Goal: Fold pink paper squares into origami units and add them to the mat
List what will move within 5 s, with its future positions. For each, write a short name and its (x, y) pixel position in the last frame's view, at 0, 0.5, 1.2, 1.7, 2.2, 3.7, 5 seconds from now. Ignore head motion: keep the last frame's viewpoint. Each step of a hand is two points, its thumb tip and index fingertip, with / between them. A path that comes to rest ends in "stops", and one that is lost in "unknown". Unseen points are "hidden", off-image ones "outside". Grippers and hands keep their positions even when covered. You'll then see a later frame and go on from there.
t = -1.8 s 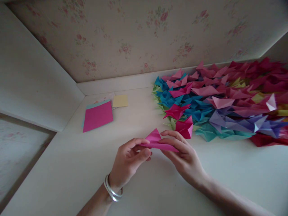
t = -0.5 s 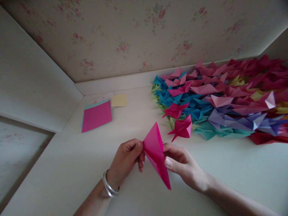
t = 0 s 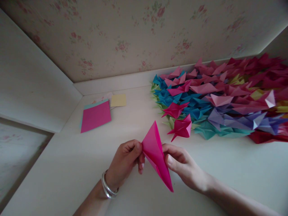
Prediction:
pink paper being folded into an origami boat: (156, 153) (156, 146) (163, 165) (162, 169) (149, 160) (157, 155) (150, 162)
left hand: (143, 143)/(142, 160) (144, 141)/(144, 155) (154, 148)/(160, 148) (154, 153)/(158, 146) (143, 141)/(147, 135) (154, 147)/(151, 142) (146, 145)/(147, 151)
right hand: (165, 156)/(156, 163) (163, 147)/(160, 140) (164, 154)/(160, 140) (162, 155)/(162, 138) (162, 141)/(156, 140) (162, 139)/(161, 146) (155, 150)/(153, 155)

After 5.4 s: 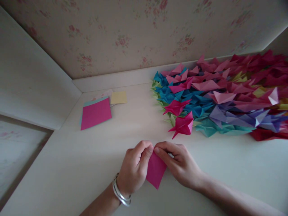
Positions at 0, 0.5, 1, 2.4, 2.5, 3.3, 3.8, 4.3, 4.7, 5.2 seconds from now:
pink paper being folded into an origami boat: (156, 169) (149, 156) (154, 143) (154, 143) (154, 143) (157, 148) (157, 144) (154, 143) (151, 144) (156, 143)
left hand: (152, 147)/(155, 153) (142, 136)/(144, 137) (155, 159)/(151, 139) (148, 149)/(148, 132) (148, 148)/(147, 131) (159, 159)/(158, 140) (157, 158)/(154, 136) (155, 155)/(161, 149) (152, 149)/(155, 154) (153, 148)/(155, 145)
right hand: (156, 149)/(154, 157) (159, 141)/(160, 153) (167, 134)/(163, 134) (166, 149)/(160, 131) (166, 150)/(160, 131) (164, 150)/(160, 145) (165, 147)/(159, 142) (162, 153)/(157, 152) (159, 154)/(157, 154) (166, 140)/(164, 146)

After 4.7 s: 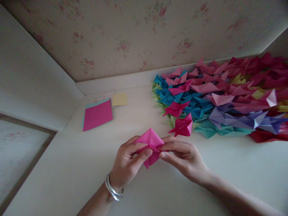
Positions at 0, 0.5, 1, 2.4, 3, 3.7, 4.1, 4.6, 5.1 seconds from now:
pink paper being folded into an origami boat: (151, 145) (156, 144) (156, 147) (158, 153) (158, 151) (158, 155) (157, 157) (157, 159) (158, 162)
left hand: (152, 149)/(155, 154) (153, 149)/(155, 146) (150, 147)/(154, 148) (150, 147)/(151, 157) (148, 146)/(149, 137) (154, 149)/(156, 139) (155, 152)/(156, 139) (160, 154)/(156, 139) (162, 155)/(158, 143)
right hand: (159, 155)/(156, 154) (165, 141)/(164, 147) (164, 141)/(164, 147) (167, 141)/(165, 148) (166, 142)/(169, 153) (160, 147)/(158, 144) (159, 146)/(156, 145) (157, 147)/(156, 145) (155, 147)/(155, 146)

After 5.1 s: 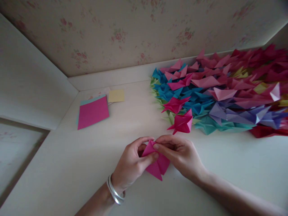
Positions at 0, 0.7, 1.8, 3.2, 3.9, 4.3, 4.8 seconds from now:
pink paper being folded into an origami boat: (156, 161) (156, 165) (159, 152) (159, 158) (158, 164) (157, 165) (158, 168)
left hand: (160, 153)/(157, 141) (151, 143)/(153, 147) (152, 144)/(153, 146) (156, 148)/(156, 135) (161, 157)/(165, 143) (159, 158)/(165, 144) (161, 159)/(168, 145)
right hand: (154, 145)/(154, 145) (152, 149)/(154, 145) (159, 139)/(161, 134) (160, 141)/(153, 138) (157, 145)/(153, 147) (156, 146)/(152, 146) (154, 149)/(150, 146)

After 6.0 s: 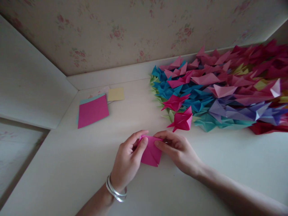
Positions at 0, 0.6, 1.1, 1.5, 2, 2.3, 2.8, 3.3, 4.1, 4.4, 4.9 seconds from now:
pink paper being folded into an origami boat: (151, 151) (149, 154) (150, 155) (154, 158) (156, 144) (160, 139) (151, 144) (153, 150) (153, 151) (152, 150) (156, 155)
left hand: (147, 139)/(148, 133) (144, 137)/(145, 137) (143, 136)/(145, 137) (148, 140)/(150, 137) (148, 139)/(152, 136) (147, 147)/(152, 132) (147, 146)/(153, 144) (149, 147)/(152, 143) (154, 148)/(156, 156) (152, 146)/(154, 156) (151, 153)/(152, 148)
right hand: (155, 142)/(152, 141) (154, 142)/(151, 137) (156, 138)/(150, 138) (151, 148)/(148, 140) (162, 131)/(154, 130) (167, 127)/(162, 124) (164, 129)/(158, 143) (163, 144)/(155, 143) (161, 144)/(153, 146) (159, 147)/(151, 147) (167, 145)/(163, 146)

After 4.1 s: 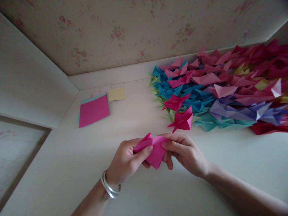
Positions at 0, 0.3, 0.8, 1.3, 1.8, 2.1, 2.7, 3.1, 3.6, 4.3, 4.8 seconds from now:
pink paper being folded into an origami boat: (153, 150) (152, 149) (157, 154) (157, 154) (155, 145) (154, 145) (155, 142) (155, 138) (156, 141) (156, 147) (153, 151)
left hand: (154, 147)/(156, 155) (153, 146)/(154, 155) (152, 152)/(152, 147) (147, 154)/(154, 151) (150, 144)/(154, 137) (150, 142)/(153, 137) (150, 143)/(153, 136) (143, 135)/(148, 137) (149, 142)/(150, 145) (152, 147)/(155, 152) (153, 147)/(153, 154)
right hand: (161, 143)/(154, 146) (159, 146)/(151, 146) (167, 145)/(163, 145) (164, 146)/(166, 147) (157, 143)/(157, 134) (158, 137)/(154, 135) (152, 152)/(154, 129) (158, 143)/(160, 119) (156, 147)/(157, 120) (155, 155)/(154, 123) (156, 157)/(151, 127)

